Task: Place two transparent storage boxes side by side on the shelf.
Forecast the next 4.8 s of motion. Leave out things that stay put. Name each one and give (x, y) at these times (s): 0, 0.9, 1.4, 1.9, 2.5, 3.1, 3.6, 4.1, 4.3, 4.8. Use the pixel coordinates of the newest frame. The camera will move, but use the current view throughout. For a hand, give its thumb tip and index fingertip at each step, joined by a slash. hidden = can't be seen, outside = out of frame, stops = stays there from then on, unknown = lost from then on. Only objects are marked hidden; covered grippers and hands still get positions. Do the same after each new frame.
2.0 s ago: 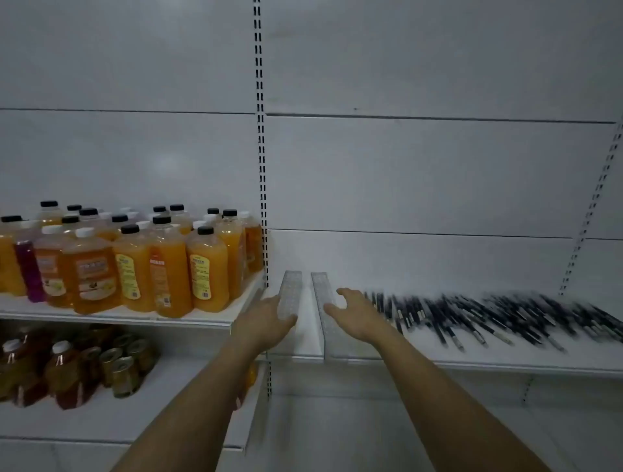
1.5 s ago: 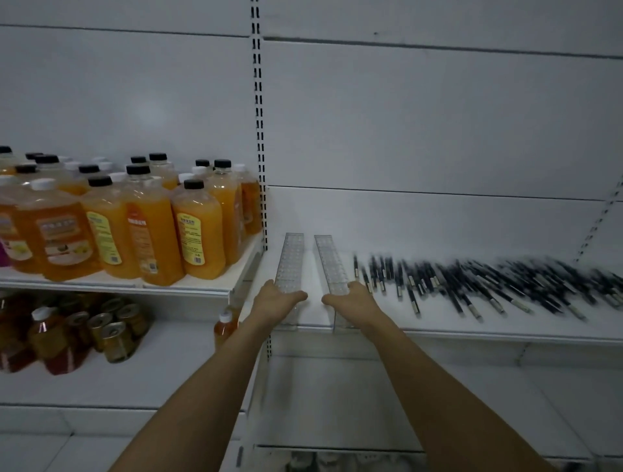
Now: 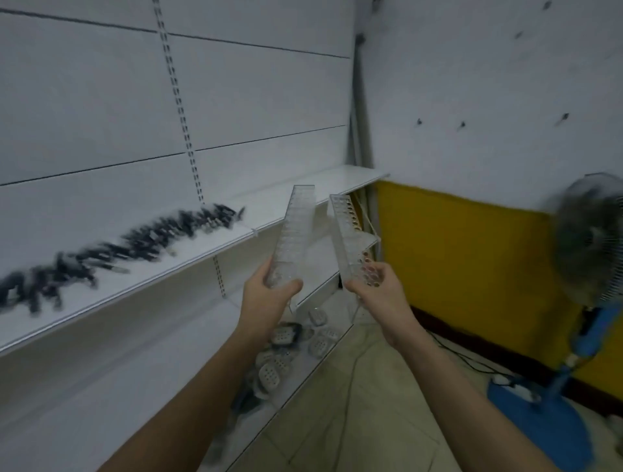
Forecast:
transparent storage box: (293, 236) (381, 182) (393, 159) (364, 154) (366, 158) (363, 160) (368, 163) (363, 159) (363, 165) (362, 167)
transparent storage box: (349, 239) (413, 196) (423, 169) (383, 159) (371, 158) (368, 160) (372, 161) (366, 160) (364, 159) (360, 160)
left hand: (302, 282)/(292, 260) (381, 204)/(380, 193) (396, 177)/(391, 163) (371, 169)/(367, 163) (373, 167)/(368, 164) (369, 165)/(357, 166) (365, 154)/(355, 156) (365, 157)/(359, 159) (377, 157)/(356, 161) (354, 168)/(329, 162)
right hand: (344, 277)/(362, 262) (410, 206)/(421, 203) (422, 177)/(428, 175) (386, 164)/(388, 162) (376, 162)/(372, 161) (374, 162)/(368, 160) (374, 156)/(369, 154) (373, 168)/(364, 160) (375, 166)/(364, 159) (375, 166)/(372, 157)

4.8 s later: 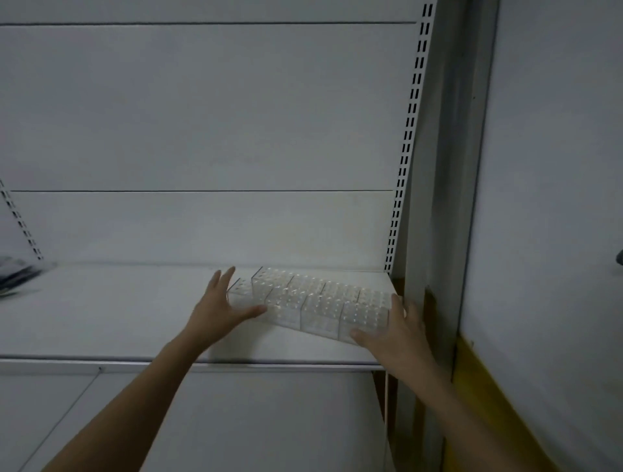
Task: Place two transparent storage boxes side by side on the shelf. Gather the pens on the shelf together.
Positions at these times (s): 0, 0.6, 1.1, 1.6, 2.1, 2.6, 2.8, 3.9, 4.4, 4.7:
transparent storage box: (304, 313) (313, 297) (317, 276) (317, 275) (322, 276) (322, 276) (322, 276) hidden hidden hidden
transparent storage box: (323, 291) (317, 276) (319, 259) (318, 257) (322, 258) (322, 258) (322, 258) hidden hidden hidden
left hand: (267, 308)/(232, 267) (284, 304)/(259, 268) (289, 284)/(270, 254) (291, 280)/(274, 251) (271, 258)/(264, 245) (153, 271)/(141, 269) (25, 290)/(15, 287) outside outside outside
right hand: (348, 327)/(387, 291) (335, 297)/(353, 266) (340, 283)/(362, 257) (344, 283)/(360, 257) (347, 257)/(358, 243) (175, 269)/(181, 251) (56, 282)/(70, 262) outside outside outside

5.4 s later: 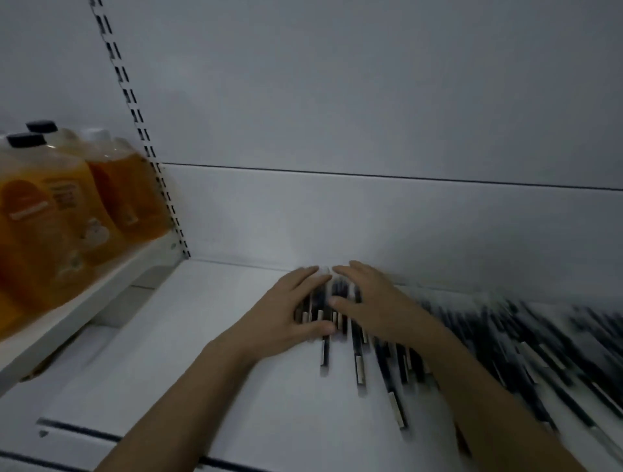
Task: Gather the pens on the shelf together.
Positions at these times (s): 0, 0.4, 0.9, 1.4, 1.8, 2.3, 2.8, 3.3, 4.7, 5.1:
pile of black pens: (477, 341) (492, 352) (501, 346) (506, 347) (507, 345) (508, 344) (521, 345) (537, 348) (555, 350) (561, 351)
left hand: (338, 325)/(329, 269) (330, 382)/(345, 290) (345, 360)/(350, 297) (353, 345)/(355, 331) (374, 370)/(368, 333) (367, 373)/(359, 327) (360, 347)/(373, 322) (359, 339)/(363, 319) (456, 384)/(442, 315) (507, 438)/(490, 339)
right hand: (328, 297)/(332, 263) (357, 343)/(351, 290) (357, 327)/(363, 303) (367, 327)/(375, 310) (380, 297)/(388, 296) (387, 293)/(375, 286) (377, 307)/(378, 314) (369, 322)/(386, 323) (482, 462)/(466, 360) (476, 394)/(469, 324)

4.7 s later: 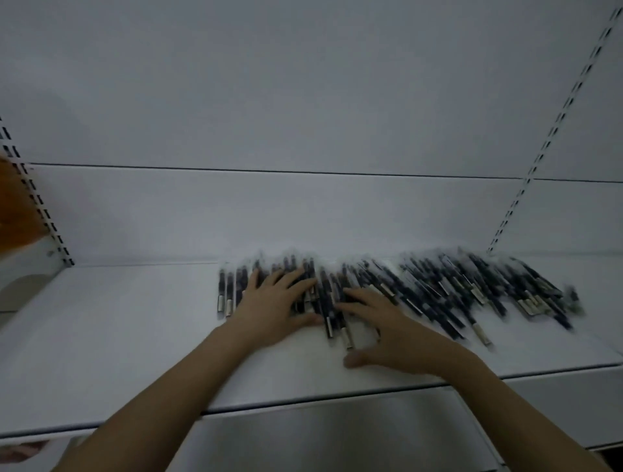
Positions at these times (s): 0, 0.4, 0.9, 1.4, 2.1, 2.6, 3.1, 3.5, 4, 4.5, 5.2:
pile of black pens: (399, 292) (419, 289) (423, 286) (400, 288) (389, 289) (394, 287) (398, 287) (397, 283) (388, 284) (392, 286) (394, 285)
left hand: (325, 317)/(316, 274) (354, 341)/(345, 282) (380, 327)/(363, 272) (394, 335)/(369, 278) (397, 345)/(388, 296) (421, 331)/(402, 283) (403, 327)/(384, 282) (405, 313)/(382, 262) (307, 291)/(272, 251) (331, 281)/(310, 250) (330, 277)/(314, 271)
right hand: (340, 360)/(331, 300) (339, 321)/(334, 276) (362, 313)/(356, 274) (370, 279)/(378, 263) (384, 300)/(396, 277) (401, 273)/(416, 265) (376, 274)/(389, 253) (393, 242)/(398, 226) (326, 254)/(333, 233) (373, 270)/(382, 262) (337, 277)/(350, 259)

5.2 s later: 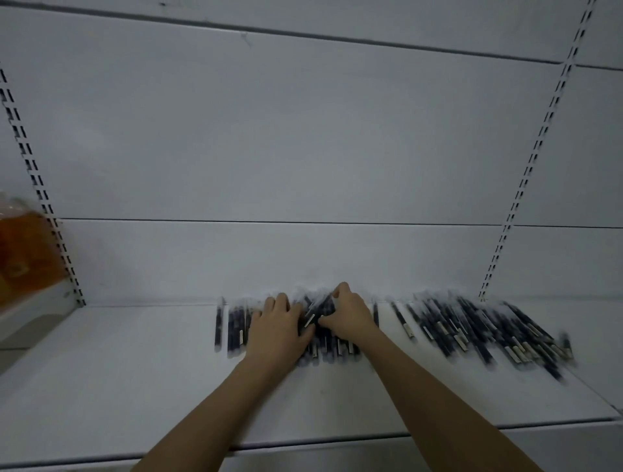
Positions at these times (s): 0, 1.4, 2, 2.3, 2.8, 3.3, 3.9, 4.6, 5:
pile of black pens: (375, 328) (365, 327) (376, 325) (375, 327) (356, 328) (339, 326) (338, 325) (347, 324) (350, 325)
left hand: (312, 319)/(299, 313) (472, 355)/(434, 304) (521, 350)/(490, 308) (513, 361)/(475, 309) (472, 370)/(425, 303) (448, 353)/(424, 298) (441, 328)/(425, 291) (290, 302)/(256, 301) (342, 297)/(326, 287)
right hand: (321, 319)/(334, 301) (491, 301)/(491, 293) (494, 310)/(494, 297) (478, 312)/(478, 295) (419, 305)/(412, 296) (448, 302)/(447, 295) (430, 309)/(433, 300) (414, 300)/(408, 292) (379, 292)/(371, 278)

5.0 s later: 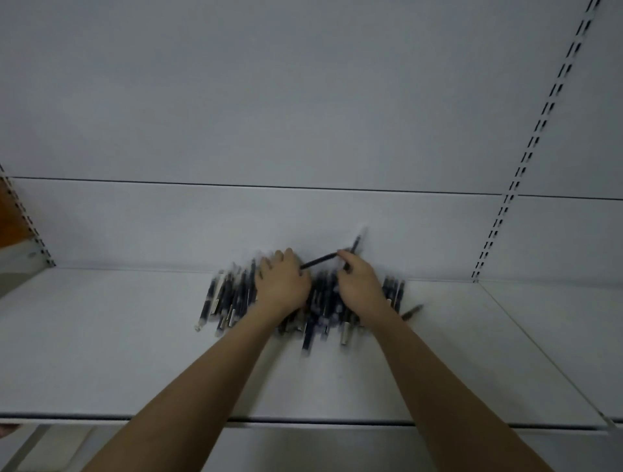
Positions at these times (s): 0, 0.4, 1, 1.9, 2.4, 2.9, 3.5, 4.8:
pile of black pens: (311, 300) (306, 296) (306, 297) (299, 297) (307, 298) (312, 297) (307, 297) (318, 293)
left hand: (303, 269)/(291, 258) (317, 272)/(324, 267) (307, 255)/(308, 253) (329, 352)/(317, 273) (343, 347)/(339, 283) (251, 277)/(230, 263) (301, 289)/(281, 259) (366, 339)/(357, 279)
right hand: (345, 266)/(341, 250) (322, 271)/(325, 251) (363, 249)/(354, 241) (326, 235)/(328, 236) (424, 318)/(430, 309) (397, 278)/(411, 272) (362, 276)/(377, 262) (364, 327)/(375, 270)

